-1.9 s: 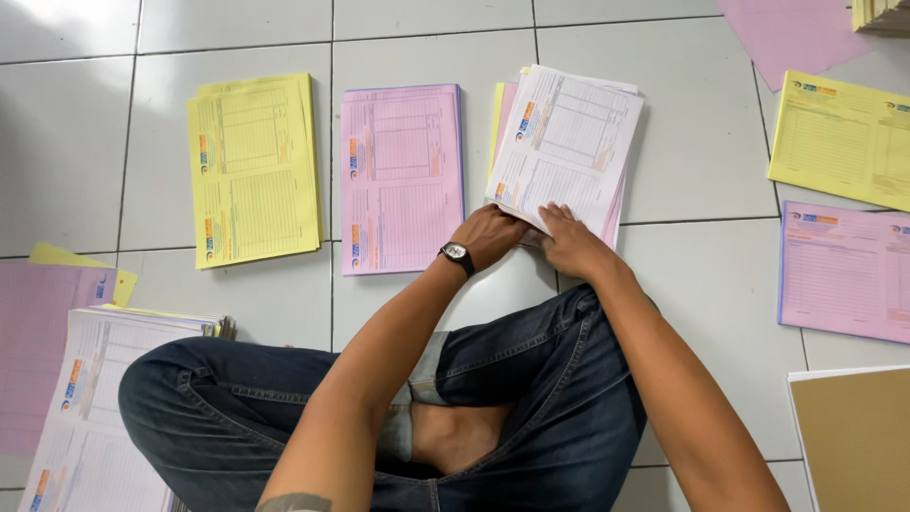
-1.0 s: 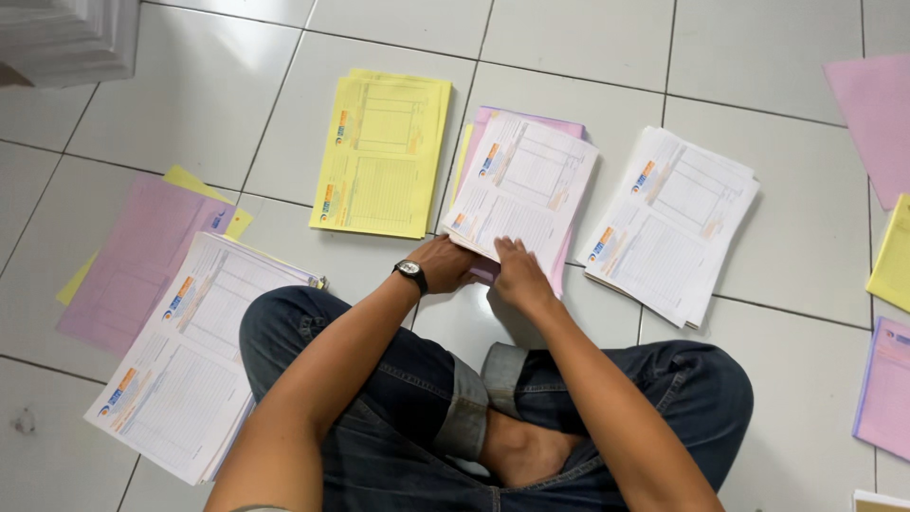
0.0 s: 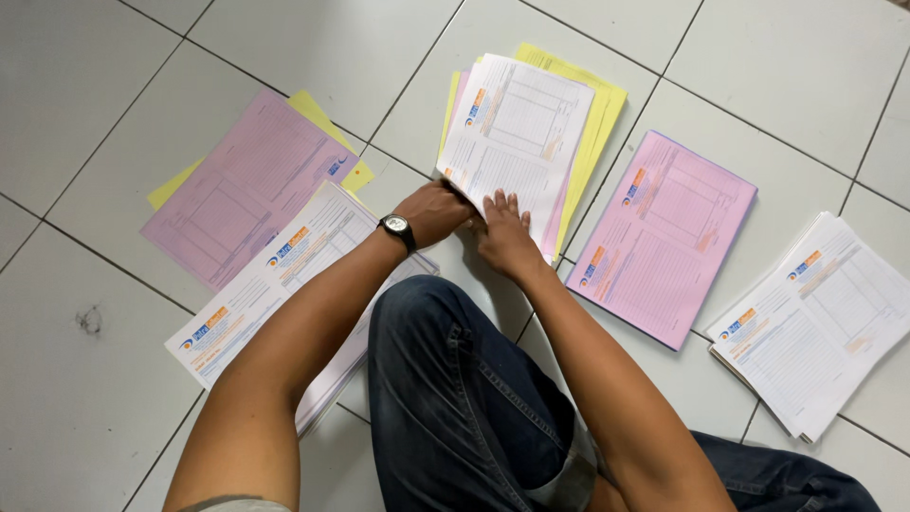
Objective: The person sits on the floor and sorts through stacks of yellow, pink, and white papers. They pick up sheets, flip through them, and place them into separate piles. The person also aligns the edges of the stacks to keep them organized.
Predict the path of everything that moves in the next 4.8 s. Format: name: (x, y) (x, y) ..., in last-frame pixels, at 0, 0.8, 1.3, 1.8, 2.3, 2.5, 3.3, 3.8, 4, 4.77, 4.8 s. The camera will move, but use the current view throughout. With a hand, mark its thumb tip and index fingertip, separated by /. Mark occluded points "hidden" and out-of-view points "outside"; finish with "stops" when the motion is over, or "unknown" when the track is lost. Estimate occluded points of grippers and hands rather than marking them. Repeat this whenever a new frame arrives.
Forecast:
bundle of white, pink and yellow forms: (515, 146) (529, 138) outside (842, 320) (878, 340) (882, 344) (740, 251) (680, 239) (682, 237) (702, 227) (708, 226)
left hand: (468, 214)/(466, 218) (514, 175)/(516, 171) (707, 373)/(710, 362) (770, 382)/(782, 383) (786, 369)/(782, 373) (811, 373)/(810, 377) (590, 317)/(617, 292) (584, 314)/(591, 292) (584, 313)/(594, 291) (580, 243)/(598, 235) (562, 233)/(581, 220)
right hand: (478, 230)/(486, 201) (509, 210)/(503, 198) outside (791, 395)/(775, 351) (773, 403)/(787, 355) (780, 389)/(783, 352) (693, 325)/(686, 280) (633, 324)/(627, 283) (637, 319)/(628, 281) (657, 303)/(652, 267) (663, 299)/(659, 263)

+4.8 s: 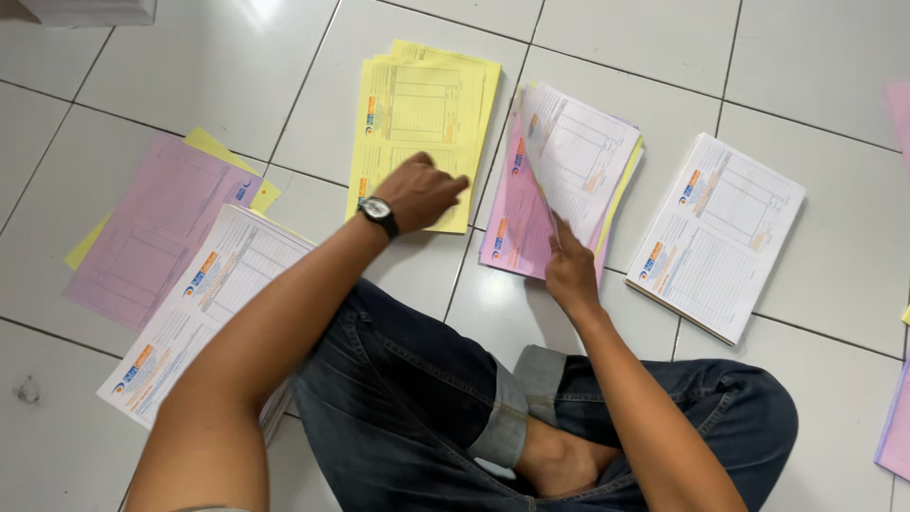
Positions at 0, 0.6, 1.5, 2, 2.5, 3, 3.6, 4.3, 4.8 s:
bundle of white, pink and yellow forms: (580, 166) (405, 134) (537, 167) (813, 208) (757, 232) (753, 230) (572, 194) (573, 193) (570, 185)
left hand: (452, 202)/(465, 186) (369, 201)/(369, 208) (503, 173)/(499, 171) (646, 312)/(673, 283) (675, 287)/(684, 287) (656, 250)/(662, 252) (511, 262)/(505, 264) (522, 261)/(529, 248) (531, 249)/(533, 249)
right hand: (560, 242)/(549, 210) (413, 219)/(397, 187) (578, 187)/(566, 172) (752, 276)/(723, 239) (708, 315)/(693, 278) (712, 302)/(692, 268) (545, 286)/(537, 244) (534, 260)/(538, 242) (541, 272)/(544, 239)

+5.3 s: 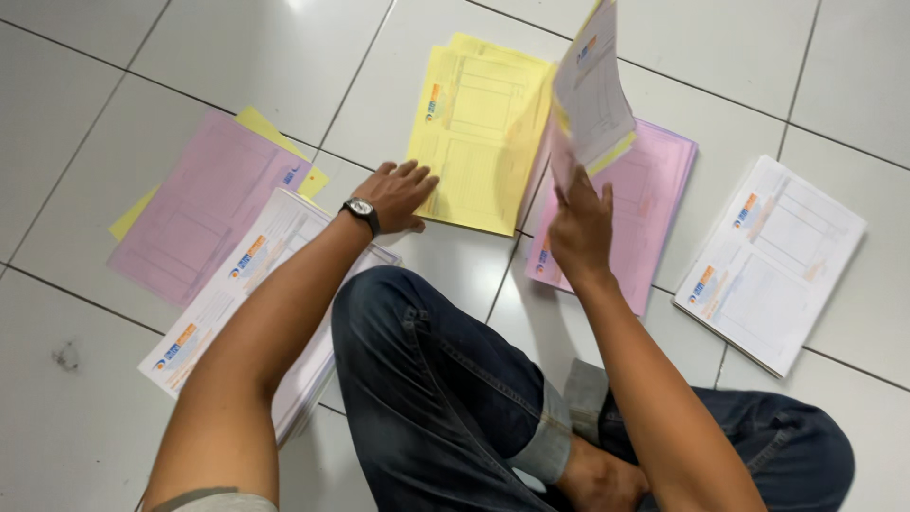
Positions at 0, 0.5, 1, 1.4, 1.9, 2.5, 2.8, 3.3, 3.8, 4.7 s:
bundle of white, pink and yellow forms: (590, 100) (464, 125) (468, 119) (590, 146) (876, 257) (818, 260) (816, 259) (653, 194) (622, 198) (474, 123)
left hand: (421, 228)/(435, 181) (418, 204)/(411, 207) (429, 169)/(430, 174) (587, 227)/(600, 221) (689, 334)/(731, 298) (736, 306)/(739, 306) (752, 298)/(760, 295) (548, 288)/(565, 257) (569, 267)/(576, 260) (423, 198)/(421, 199)
right hand: (565, 196)/(562, 158) (463, 217)/(445, 180) (446, 204)/(444, 174) (605, 202)/(595, 190) (804, 294)/(779, 265) (741, 330)/(752, 296) (755, 344)/(741, 298) (626, 274)/(617, 233) (577, 282)/(583, 246) (455, 209)/(449, 171)

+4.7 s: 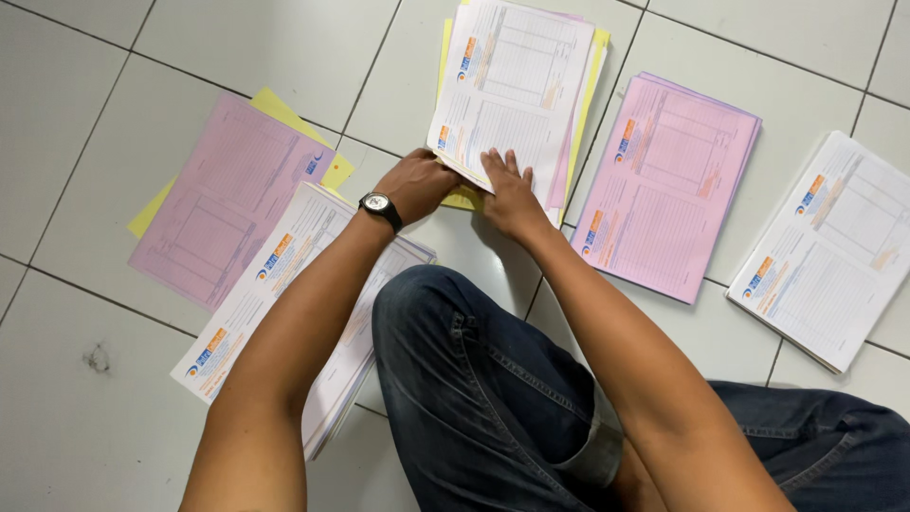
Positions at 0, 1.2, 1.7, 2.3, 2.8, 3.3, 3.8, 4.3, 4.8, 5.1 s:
bundle of white, pink and yellow forms: (513, 102) outside (884, 244) (885, 245) (681, 186) (686, 185) (546, 68) (499, 112) (504, 95) (724, 187)
left hand: (457, 187)/(455, 188) (758, 357)/(777, 338) (765, 308)/(780, 302) (802, 271)/(813, 264) (600, 266)/(598, 255) (617, 235)/(612, 241) (456, 216)/(474, 183) (449, 195)/(451, 190) (494, 119)/(494, 121) (695, 260)/(677, 253)
right hand: (491, 198)/(483, 156) outside (843, 335)/(817, 294) (841, 329)/(818, 291) (639, 278)/(633, 237) (631, 286)/(631, 234) (539, 176)/(513, 128) (505, 205)/(483, 167) (507, 174)/(503, 170) (772, 209)/(751, 185)

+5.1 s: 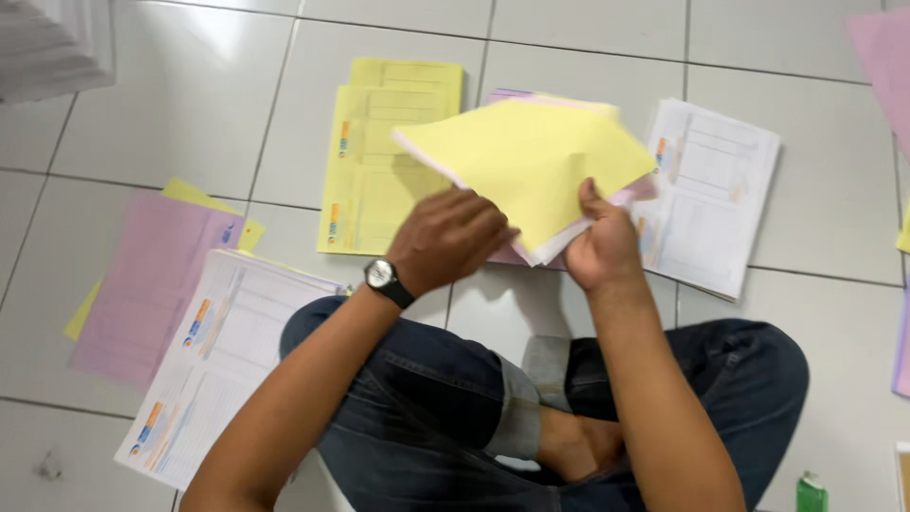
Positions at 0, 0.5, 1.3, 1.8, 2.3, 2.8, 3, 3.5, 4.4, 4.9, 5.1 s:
bundle of white, pink and yellow forms: (533, 168) (754, 176) (728, 184) (552, 162) (535, 168) (533, 162) (533, 159) (395, 135) (493, 169) (781, 171) (705, 209)
left hand: (513, 231)/(502, 229) (647, 281)/(666, 254) (666, 227)/(671, 230) (491, 269)/(505, 237) (493, 258)/(497, 253) (504, 230)/(521, 227) (494, 211)/(505, 208) (342, 257)/(348, 222) (416, 174)/(411, 173) (636, 287)/(665, 244) (648, 270)/(646, 270)
right hand: (587, 176)/(572, 161) (730, 247)/(701, 217) (711, 269)/(683, 237) (551, 250)/(533, 212) (536, 263)/(519, 226) (520, 256)/(528, 226) (537, 251)/(532, 222) (405, 221)/(382, 189) (523, 188)/(515, 174) (729, 242)/(693, 211) (716, 282)/(684, 249)

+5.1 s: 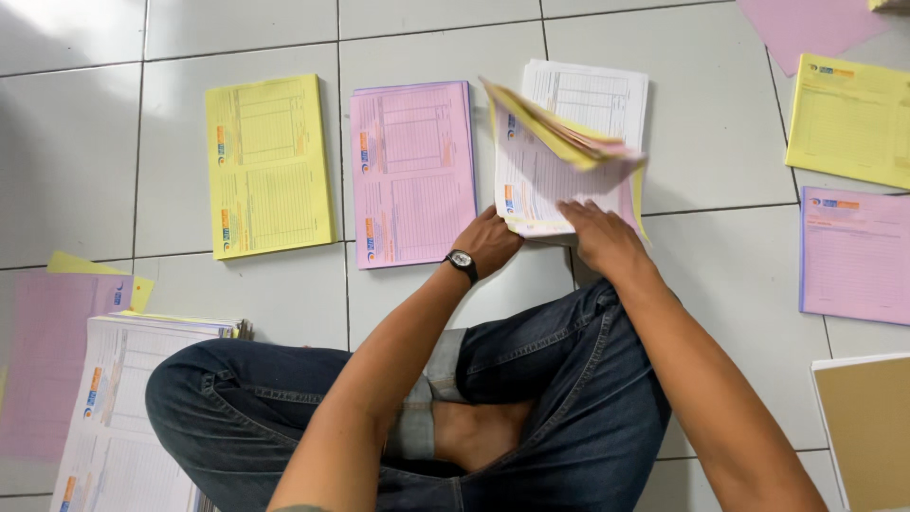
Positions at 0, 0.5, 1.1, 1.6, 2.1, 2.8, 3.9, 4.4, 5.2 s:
bundle of white, pink and yellow forms: (566, 164) (563, 141) (548, 131) (390, 172) (379, 164) (241, 121) (229, 156) (231, 152) (682, 58)
left hand: (521, 237)/(521, 238) (534, 218)/(534, 211) (424, 248)/(423, 225) (363, 261)/(368, 266) (365, 244)/(372, 241) (246, 267)/(242, 235) (216, 223)/(205, 216) (201, 211)/(193, 180) (529, 266)/(545, 221)
right hand: (592, 234)/(559, 207) (534, 234)/(544, 202) (559, 206)/(538, 175) (409, 266)/(393, 229) (367, 262)/(380, 227) (283, 213)/(243, 185) (264, 240)/(250, 218) (261, 226)/(260, 226) (573, 156)/(547, 127)

